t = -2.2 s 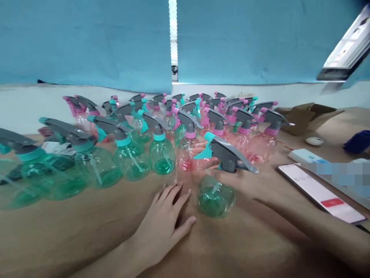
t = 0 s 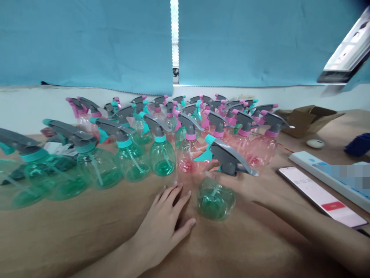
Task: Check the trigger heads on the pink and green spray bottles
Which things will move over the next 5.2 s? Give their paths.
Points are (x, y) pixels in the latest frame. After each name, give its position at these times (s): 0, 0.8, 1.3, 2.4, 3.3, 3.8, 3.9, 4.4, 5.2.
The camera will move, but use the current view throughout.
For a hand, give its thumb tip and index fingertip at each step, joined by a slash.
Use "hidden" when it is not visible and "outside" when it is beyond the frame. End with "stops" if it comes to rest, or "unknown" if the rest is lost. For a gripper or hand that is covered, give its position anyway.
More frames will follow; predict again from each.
green spray bottle with grey trigger head: (217, 192) (216, 191) (211, 194) outside outside outside stops
green spray bottle with grey trigger head: (14, 183) (14, 183) (14, 183) (14, 183) (5, 200) outside (16, 246) (154, 209) (201, 199)
left hand: (193, 220)/(191, 194) (192, 219)/(191, 193) (191, 220)/(189, 188) outside outside outside outside (157, 241)/(146, 190) (192, 236)/(184, 186)
right hand: (212, 173)/(211, 173) (207, 169)/(204, 168) (198, 171)/(197, 172) unknown

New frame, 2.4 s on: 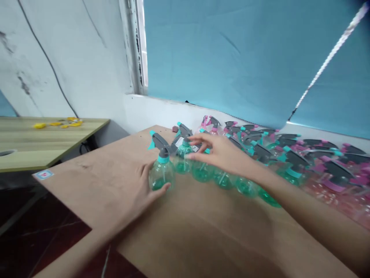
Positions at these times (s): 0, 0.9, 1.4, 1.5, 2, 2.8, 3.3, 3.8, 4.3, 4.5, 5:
green spray bottle with grey trigger head: (161, 171) (162, 152) stops
green spray bottle with grey trigger head: (183, 157) (181, 158) (189, 183) (198, 187) (286, 222) (352, 249) (350, 254) (353, 249) (339, 246) (346, 248) (352, 249)
left hand: (167, 181)/(158, 162) (167, 158)/(153, 141) (192, 197)/(182, 169) (209, 211)/(198, 175) (323, 255)/(300, 203) outside/(321, 220) (327, 269)/(314, 220) (324, 266)/(316, 222) (321, 260)/(316, 222) (321, 259)/(314, 223) (320, 259)/(312, 223)
right hand: (189, 157)/(187, 139) (180, 136)/(186, 135) (190, 159)/(197, 150) (205, 168)/(210, 157) (364, 252)/(329, 198) outside outside/(369, 219) outside/(357, 204) (351, 218)/(341, 207) (368, 219)/(357, 216) outside/(344, 198)

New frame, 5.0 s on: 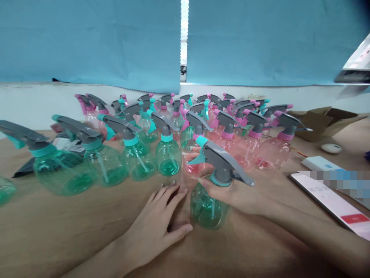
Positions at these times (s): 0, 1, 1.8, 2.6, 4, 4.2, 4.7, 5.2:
right hand: (200, 178)/(184, 164) (205, 180)/(188, 157) (206, 178)/(198, 179) (203, 178)/(199, 186) (203, 178)/(198, 179) (203, 177)/(195, 173) (206, 182)/(201, 177) (203, 175)/(195, 171)

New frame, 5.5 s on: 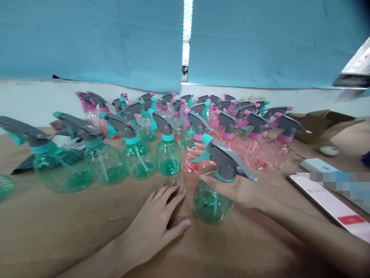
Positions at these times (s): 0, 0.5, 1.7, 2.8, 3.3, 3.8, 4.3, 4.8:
right hand: (203, 176)/(194, 161) (203, 177)/(193, 158) (206, 176)/(204, 185) (204, 178)/(201, 185) (201, 177)/(201, 181) (201, 177)/(202, 183) (202, 178)/(193, 165) (203, 178)/(202, 180)

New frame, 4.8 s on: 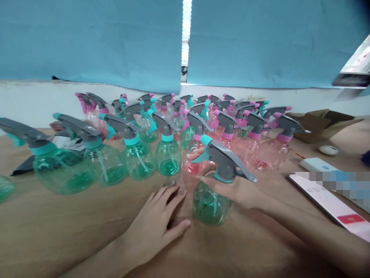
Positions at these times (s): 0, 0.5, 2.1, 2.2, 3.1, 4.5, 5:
green spray bottle with grey trigger head: (213, 198) (216, 200) (7, 263) outside (16, 186) (20, 178) (20, 178)
green spray bottle with grey trigger head: (61, 167) (61, 167) (61, 167) (61, 167) (57, 178) (123, 231) (208, 217)
left hand: (187, 221)/(187, 193) (187, 220)/(188, 193) outside outside (12, 191)/outside (114, 268)/(110, 213) (222, 258)/(206, 197)
right hand: (203, 179)/(201, 181) (209, 180)/(211, 190) unknown

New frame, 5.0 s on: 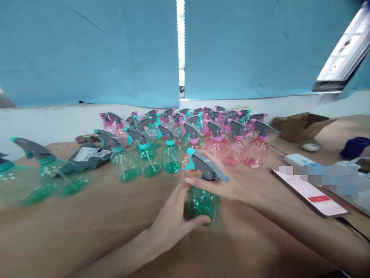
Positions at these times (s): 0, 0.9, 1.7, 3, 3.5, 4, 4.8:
green spray bottle with grey trigger head: (203, 198) (208, 182) hidden (208, 183) hidden hidden (208, 181)
left hand: (210, 219)/(199, 181) (193, 214)/(190, 186) (191, 213)/(190, 186) (191, 212)/(190, 188) stops
right hand: (189, 182)/(192, 163) (204, 168)/(198, 159) unknown

